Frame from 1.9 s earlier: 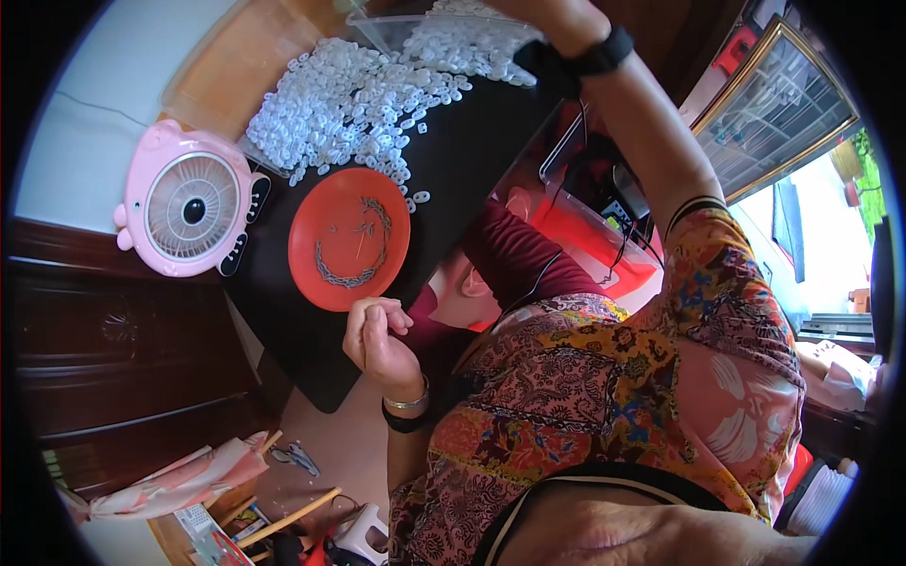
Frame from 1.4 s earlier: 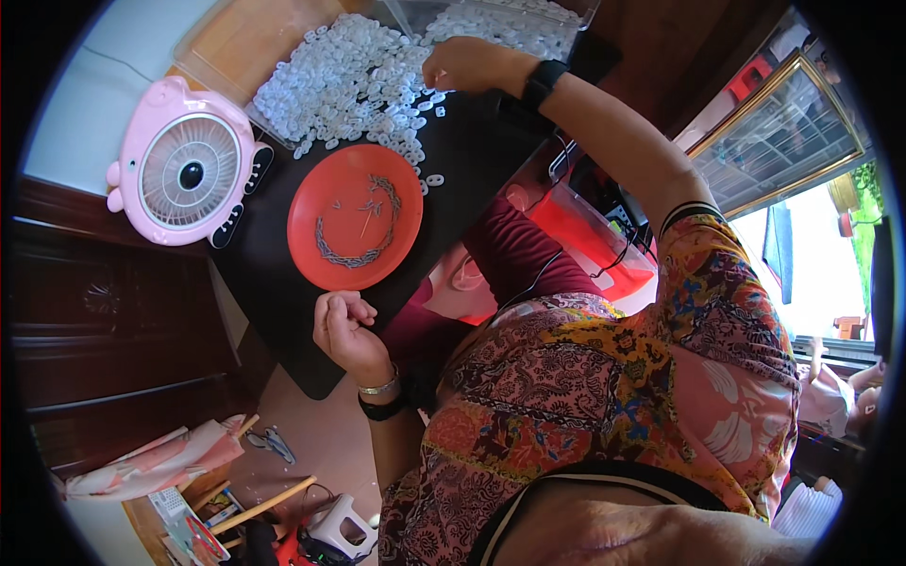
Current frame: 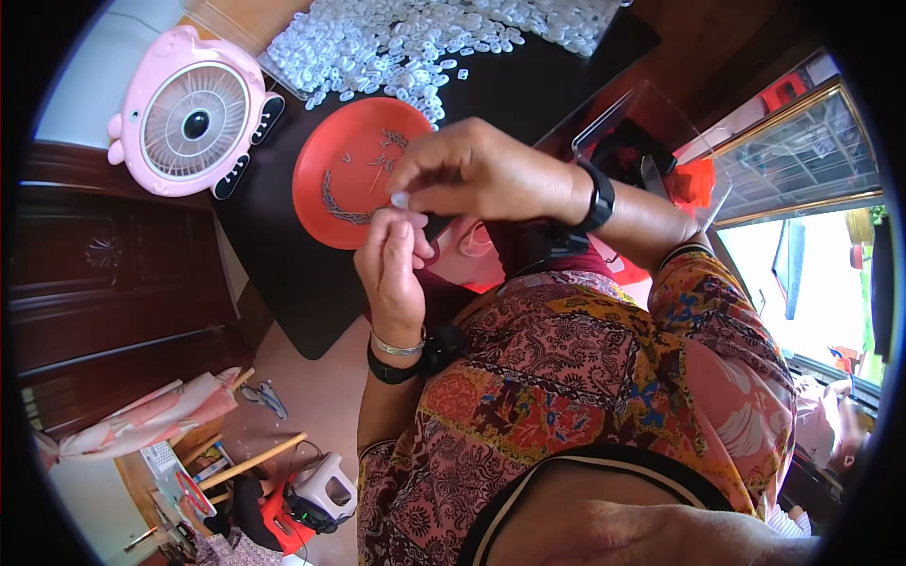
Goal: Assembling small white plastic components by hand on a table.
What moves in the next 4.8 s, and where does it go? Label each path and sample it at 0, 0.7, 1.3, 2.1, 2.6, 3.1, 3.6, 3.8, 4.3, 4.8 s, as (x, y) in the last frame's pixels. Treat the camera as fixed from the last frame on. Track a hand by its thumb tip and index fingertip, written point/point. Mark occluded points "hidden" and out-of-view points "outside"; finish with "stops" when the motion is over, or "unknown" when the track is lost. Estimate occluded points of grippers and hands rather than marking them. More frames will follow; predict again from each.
small white plastic piece: (399, 200) (410, 205) (418, 210) (429, 216) (481, 59) hidden hidden hidden hidden hidden
left hand: (396, 220)/(421, 219) (399, 227)/(433, 217) (397, 208)/(432, 203) (402, 220)/(424, 234) (299, 275)/(316, 275) (315, 272)/(330, 274) (322, 271)/(336, 273) (323, 269)/(338, 270) (324, 268)/(339, 268) (395, 237)/(414, 239)
right hand: (417, 206)/(403, 193) (434, 248)/(412, 220) (434, 231)/(420, 198) (443, 217)/(448, 199) (483, 53)/(487, 48) (467, 54)/(470, 48) (465, 75)/(466, 66) (464, 79)/(465, 68) (460, 79)/(463, 71) (422, 218)/(415, 211)

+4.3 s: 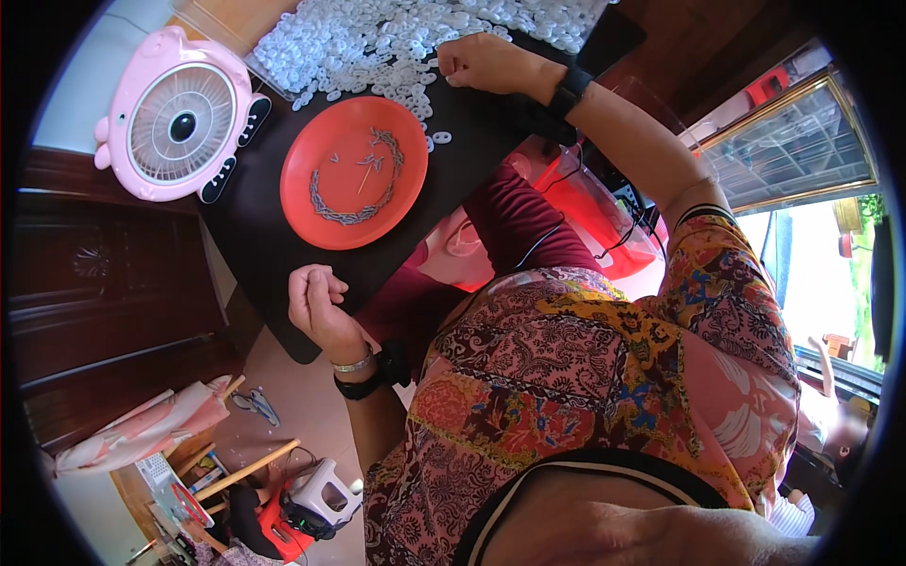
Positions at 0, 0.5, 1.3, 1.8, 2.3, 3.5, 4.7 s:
small white plastic piece: hidden (405, 225) (360, 254) (362, 245) (359, 241) (407, 216) (313, 267)
small metal pin: hidden hidden hidden hidden hidden (409, 209) (309, 260)
left hand: (314, 272)/(329, 271) (385, 237)/(404, 239) (357, 255)/(371, 256) (357, 249)/(369, 250) (354, 245)/(366, 246) (402, 218)/(410, 234) (309, 271)/(320, 271)
right hand: (448, 79)/(450, 71) (412, 217)/(405, 211) (386, 163)/(381, 154) (391, 141)/(393, 129) (378, 122)/(380, 116) (405, 198)/(407, 206) (403, 44)/(402, 42)

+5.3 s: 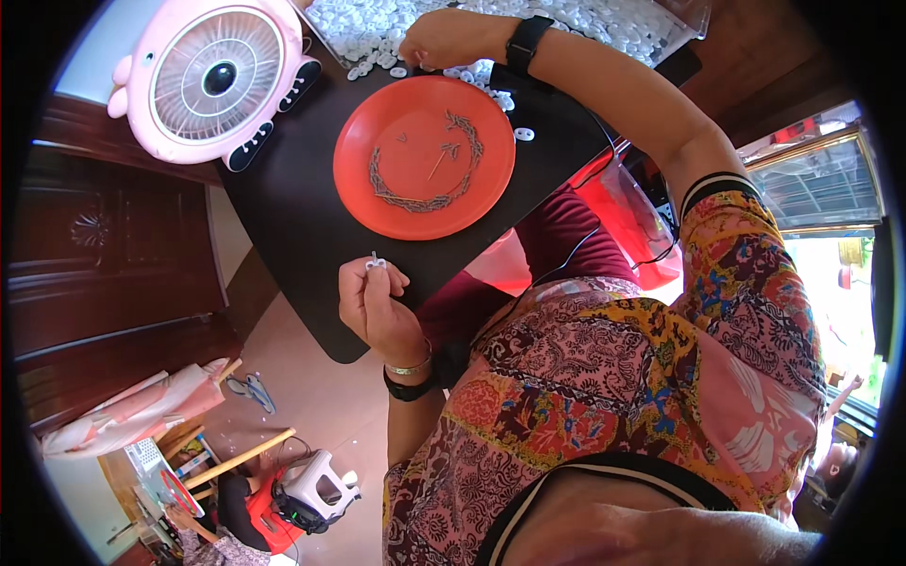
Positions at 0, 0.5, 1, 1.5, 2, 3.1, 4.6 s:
small white plastic piece: (375, 265) (361, 251) (421, 198) (419, 199) (439, 204) (437, 209) (440, 212)
small metal pin: (374, 255) (356, 241) (419, 189) (417, 189) (439, 195) (438, 201) hidden
white oval plastic cap: hidden (463, 97) (438, 186) (438, 191) (449, 181) (448, 189) (450, 206)
left hand: (372, 267)/(384, 270) (360, 252)/(373, 254) (413, 203)/(434, 203) (410, 203)/(430, 204) (426, 205)/(446, 207) (431, 211)/(438, 228) (422, 204)/(440, 215)
right hand: (426, 61)/(424, 56) (472, 90)/(459, 87) (454, 182)/(440, 176) (453, 190)/(440, 187) (452, 175)/(446, 174) (458, 191)/(449, 186) (451, 231)/(441, 195)

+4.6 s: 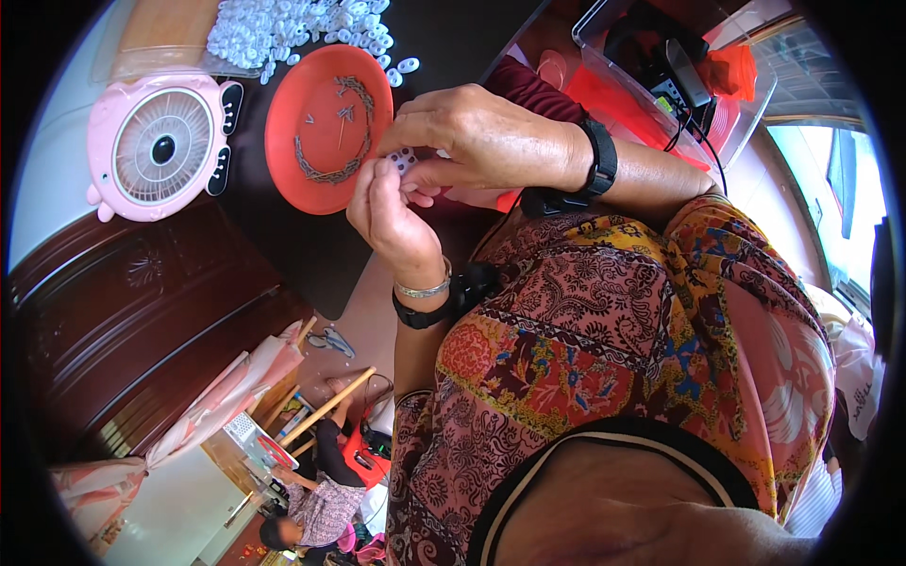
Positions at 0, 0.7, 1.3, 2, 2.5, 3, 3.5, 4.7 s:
small white plastic piece: hidden hidden hidden hidden hidden hidden (359, 154) (385, 198)
left hand: (378, 162)/(406, 163) (375, 171)/(407, 172) (363, 199)/(388, 180) (354, 209)/(381, 193) (360, 207)/(388, 193) (367, 202)/(390, 188) (370, 190)/(393, 173) (377, 205)/(397, 204)

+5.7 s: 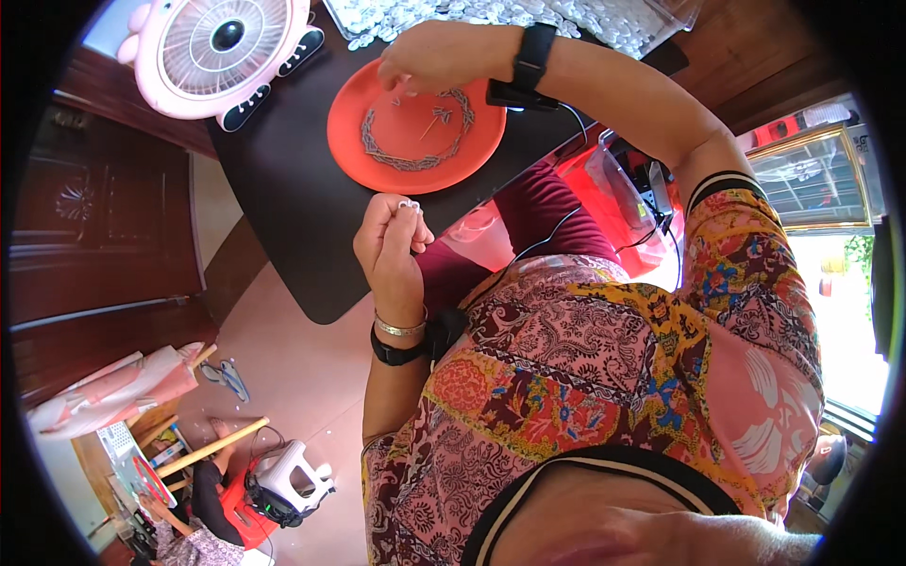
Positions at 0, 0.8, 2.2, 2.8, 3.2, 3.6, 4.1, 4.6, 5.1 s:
small white plastic piece: (409, 205) (397, 193) (433, 183) (436, 188) (443, 187) (450, 186) (458, 185) (460, 193) (276, 229)
small metal pin: hidden hidden hidden hidden hidden hidden (470, 175) (363, 194) (268, 220)
left hand: (402, 206)/(416, 216) (394, 195)/(405, 205) (429, 183)/(432, 202) (433, 184)/(429, 205) (442, 180)/(446, 191) (450, 178)/(446, 193) (457, 185)/(453, 205) (458, 191)/(456, 210) (273, 236)/(290, 242)
right hand: (410, 90)/(405, 83) (390, 75)/(385, 69) unknown

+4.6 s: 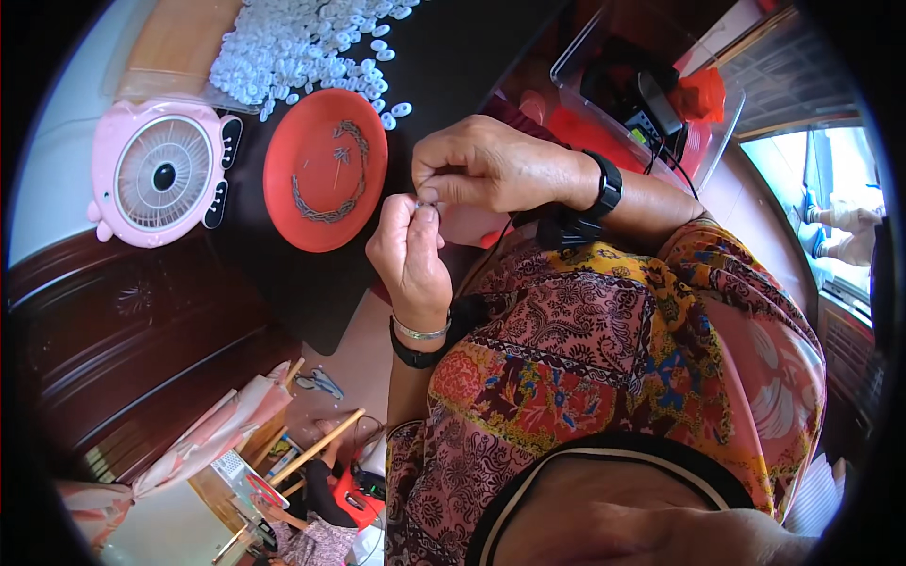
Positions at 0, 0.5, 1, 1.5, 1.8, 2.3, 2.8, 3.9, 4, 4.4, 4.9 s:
small white plastic piece: (426, 205) (294, 290) (299, 317) (290, 271) (286, 264) (282, 274) (301, 296) (235, 205) (186, 237) (120, 302) (140, 257)
small metal pin: (343, 243) (285, 287) (293, 315) (283, 269) (279, 261) (275, 271) (293, 294) (225, 194) (178, 228) (109, 289) (127, 248)
white oval plastic cap: (401, 109) (401, 109) hidden hidden hidden hidden (412, 62) (241, 148) (201, 145) (196, 169) (191, 198)
left hand: (422, 206)/(430, 221) (293, 297)/(309, 295) (303, 319)/(306, 315) (292, 272)/(295, 269) (287, 263)/(291, 260) (281, 274)/(286, 270) (301, 300)/(310, 297) (220, 221)/(246, 214) (177, 251)/(202, 238) (113, 328)/(135, 300) (127, 282)/(156, 267)
right hand: (425, 200)/(427, 190) (419, 113)/(410, 94) (418, 105)/(416, 95) (393, 71)/(393, 65) (381, 68)/(381, 61) (376, 71)/(371, 61) (417, 56)/(417, 46) (254, 136)/(242, 141) (213, 126)/(199, 136) (161, 239)/(150, 242) (176, 196)/(190, 187)

